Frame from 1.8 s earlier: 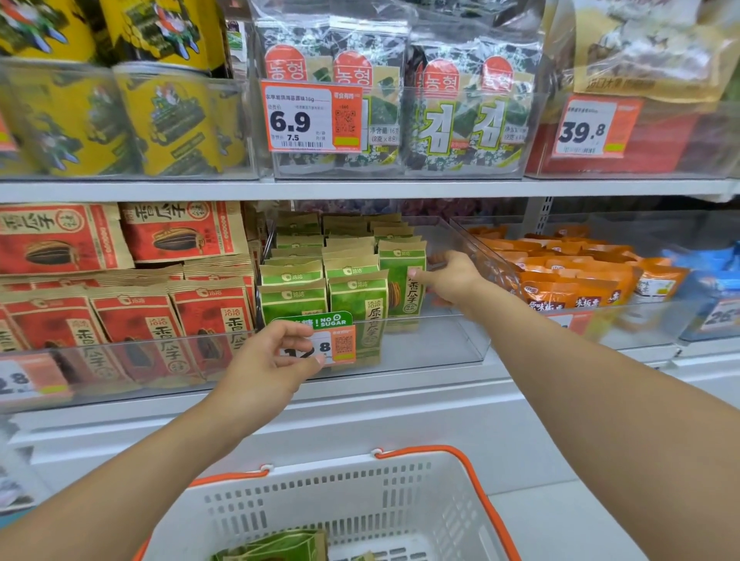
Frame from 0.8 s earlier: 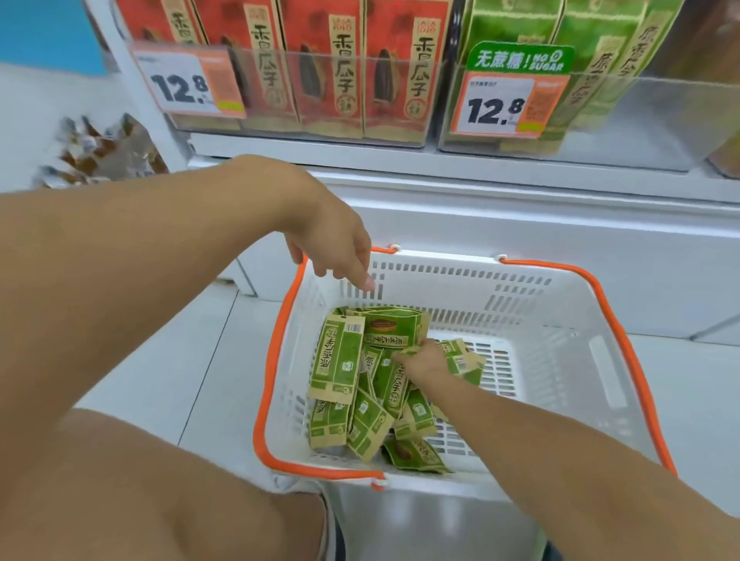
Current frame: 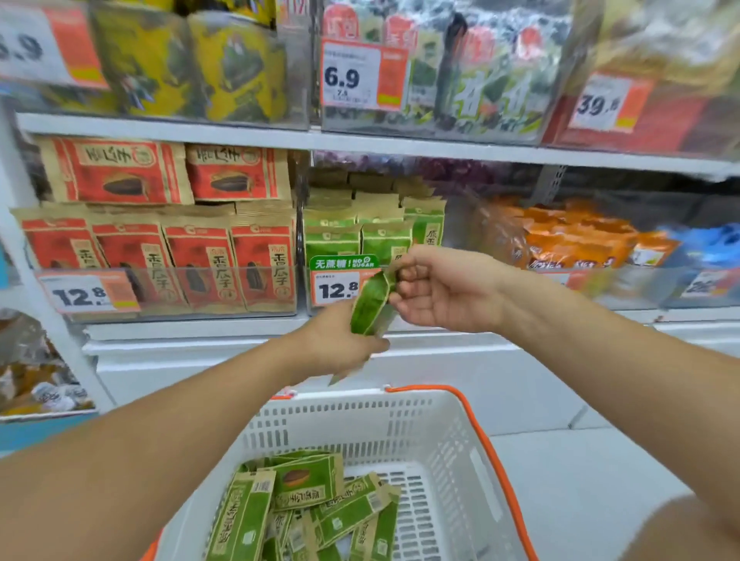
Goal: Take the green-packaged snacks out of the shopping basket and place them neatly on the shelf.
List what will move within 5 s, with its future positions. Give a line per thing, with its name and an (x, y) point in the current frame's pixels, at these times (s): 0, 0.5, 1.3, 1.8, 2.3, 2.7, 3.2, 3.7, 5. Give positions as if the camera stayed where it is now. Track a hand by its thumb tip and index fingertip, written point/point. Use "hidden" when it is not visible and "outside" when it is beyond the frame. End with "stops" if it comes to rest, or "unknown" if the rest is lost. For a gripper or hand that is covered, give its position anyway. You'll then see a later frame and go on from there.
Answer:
green sunflower seed packet: (370, 310) (477, 197) (423, 240) (421, 244) (424, 248) (424, 248) (424, 248) (424, 248) hidden
green sunflower seed packet: (240, 516) (240, 516) (240, 516) (240, 516) (240, 516) (240, 516) (240, 526) (319, 346) (431, 257)
left hand: (396, 344)/(388, 331) (405, 261)/(380, 250) (374, 286)/(367, 270) (379, 290)/(373, 274) (378, 295)/(370, 281) (290, 437)/(278, 425) (209, 443)/(201, 432) (284, 289)/(293, 359) (378, 280)/(366, 264)
right hand: (391, 260)/(409, 271) (475, 208)/(475, 199) (418, 241)/(442, 236) (421, 234)/(442, 230) (442, 239)/(464, 234) (302, 490)/(316, 468) (231, 529)/(253, 519) (342, 331)/(339, 333) (455, 229)/(454, 236)

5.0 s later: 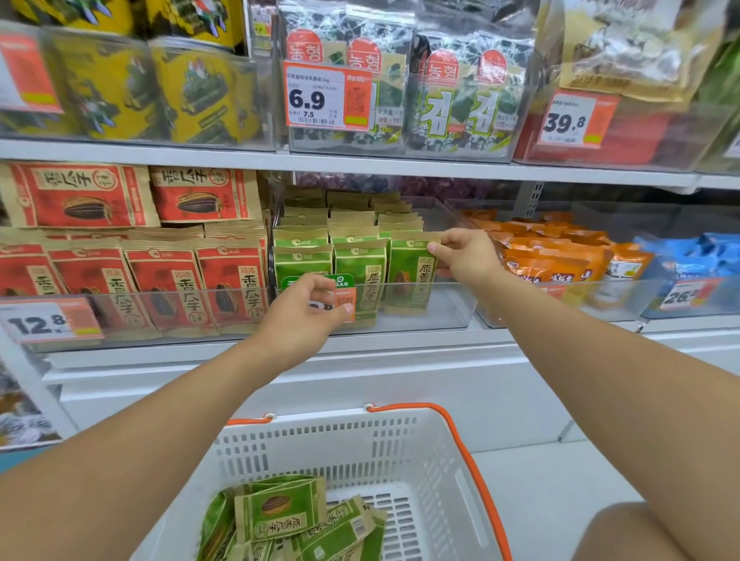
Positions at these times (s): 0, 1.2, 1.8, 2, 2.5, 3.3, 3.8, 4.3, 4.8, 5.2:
green sunflower seed packet: (281, 509) (281, 509) (281, 509) (275, 511) (308, 438) (464, 225) (411, 279) stops
green sunflower seed packet: (335, 534) (335, 534) (335, 534) (335, 534) (335, 534) (335, 534) (335, 534) (335, 534) (335, 534) (309, 547)
left hand: (350, 300)/(338, 283) (339, 336)/(329, 321) (236, 478)/(229, 468) (214, 470)/(209, 463) (288, 444)/(286, 408) (368, 316)/(349, 288) (362, 319)/(351, 290) (352, 332)/(342, 304) (268, 487)/(262, 469) (234, 485)/(233, 471)
right hand: (431, 245)/(431, 252) (421, 257)/(442, 272) (296, 519)/(317, 470) (308, 507)/(319, 495) (323, 369)/(326, 374) (498, 205)/(483, 200) (423, 250)/(424, 250) (420, 253)/(437, 243) (360, 518)/(357, 496) outside/(302, 520)

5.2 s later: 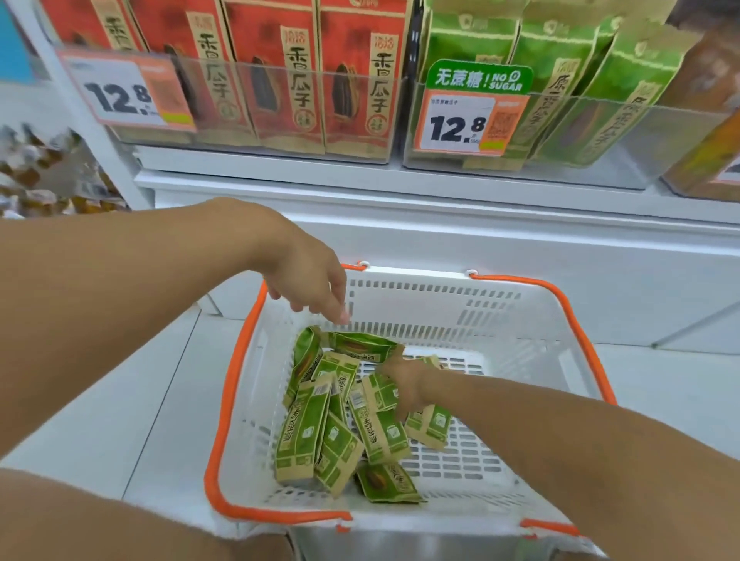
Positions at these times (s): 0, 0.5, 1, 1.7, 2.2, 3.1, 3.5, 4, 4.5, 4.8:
green sunflower seed packet: (613, 98) (613, 98) (613, 98) (613, 98) (613, 98) (613, 98) (613, 98) (613, 98) (613, 98) (624, 87)
green sunflower seed packet: (387, 387) (434, 340) (675, 114) (656, 38) (614, 28) (601, 31) outside stops
left hand: (353, 319)/(343, 306) (409, 308)/(398, 269) (732, 148)/(730, 93) (621, 59)/(599, 46) (683, 58)/outside (608, 71)/outside (600, 71)/outside (618, 82)/outside (671, 75)/outside (575, 143)/(563, 52)
right hand: (401, 420)/(382, 365) (457, 335)/(432, 302) outside outside outside outside outside/(567, 26) outside/(578, 46) outside/(656, 56) (677, 20)/(665, 20)

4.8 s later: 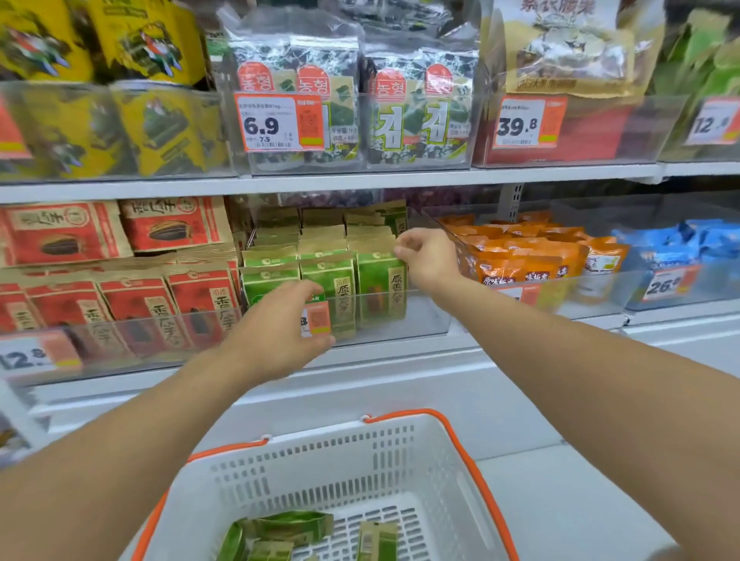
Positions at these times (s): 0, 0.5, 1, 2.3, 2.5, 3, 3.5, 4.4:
green sunflower seed packet: (377, 542) (377, 542) (377, 542) (350, 539) (364, 418) (441, 216) (400, 240) (402, 240)
left hand: (340, 337)/(324, 284) (327, 342)/(318, 298) (329, 353)/(325, 317) (301, 477)/(300, 461) (345, 391)/(348, 381) (413, 254)/(385, 207) (395, 238)/(365, 226) (382, 266)/(374, 244)
right hand: (398, 248)/(394, 248) (384, 255)/(390, 255) (387, 267)/(415, 248) outside/(348, 535) (388, 422)/(363, 395) (446, 226)/(446, 218) (405, 226)/(402, 211) (425, 247)/(419, 234)

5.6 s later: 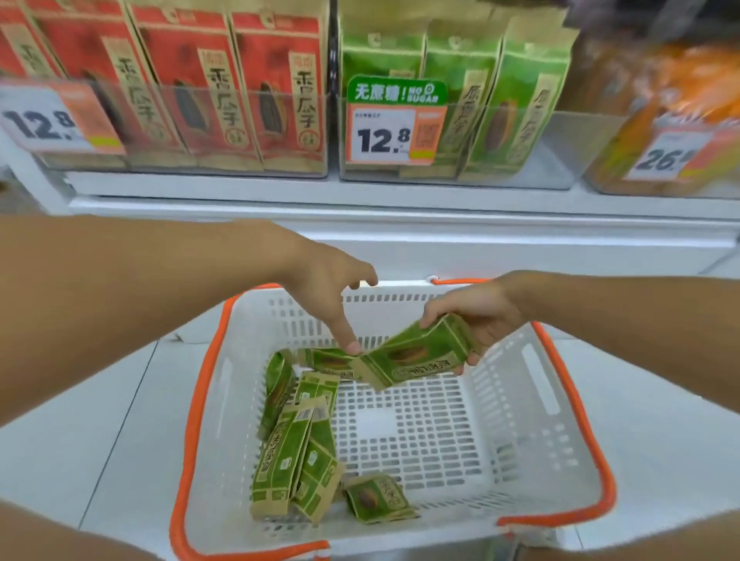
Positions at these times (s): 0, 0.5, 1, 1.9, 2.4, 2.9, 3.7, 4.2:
green sunflower seed packet: (416, 352) outside (577, 40) (543, 35) (540, 44) (559, 38) hidden hidden
green sunflower seed packet: (318, 478) (318, 478) (318, 478) (318, 478) (318, 478) (318, 478) (318, 478) (361, 402)
left hand: (363, 351)/(378, 284) (643, 78)/(626, 13) (543, 79)/outside (537, 84)/outside (535, 85)/outside (548, 69)/outside (300, 382)/(285, 338) (306, 368)/(323, 302)
right hand: (417, 329)/(419, 357) outside (550, 62)/(557, 26) (526, 58)/outside (518, 48)/outside (546, 63)/outside (341, 473)/(344, 425) (371, 359)/(354, 357)

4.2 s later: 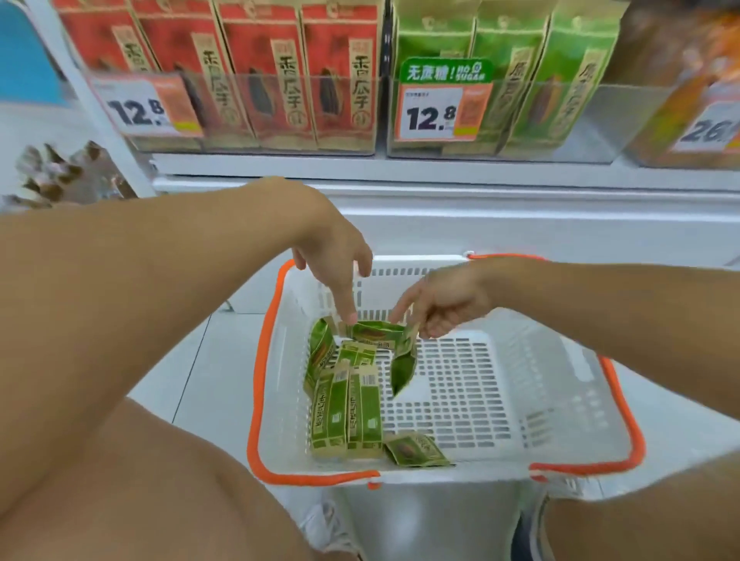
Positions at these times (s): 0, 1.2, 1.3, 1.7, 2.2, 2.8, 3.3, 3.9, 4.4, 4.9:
green sunflower seed packet: (404, 361) outside outside (597, 47) (574, 44) (580, 38) outside stops
green sunflower seed packet: (416, 451) (416, 451) (416, 451) (416, 451) (416, 451) (416, 451) (416, 451) (420, 455) (536, 162) (643, 28)
left hand: (361, 323)/(370, 271) (632, 35)/outside (614, 42)/outside (594, 38)/outside (592, 38)/outside (582, 34)/outside (541, 88)/(530, 82) (344, 331)/(342, 311) (516, 192)/(490, 177) (662, 4)/outside
right hand: (412, 325)/(396, 323) outside outside (631, 2)/(626, 6) outside (607, 3)/outside (542, 81)/(579, 113) (385, 454)/(398, 444) (559, 195)/(513, 120) (671, 6)/outside

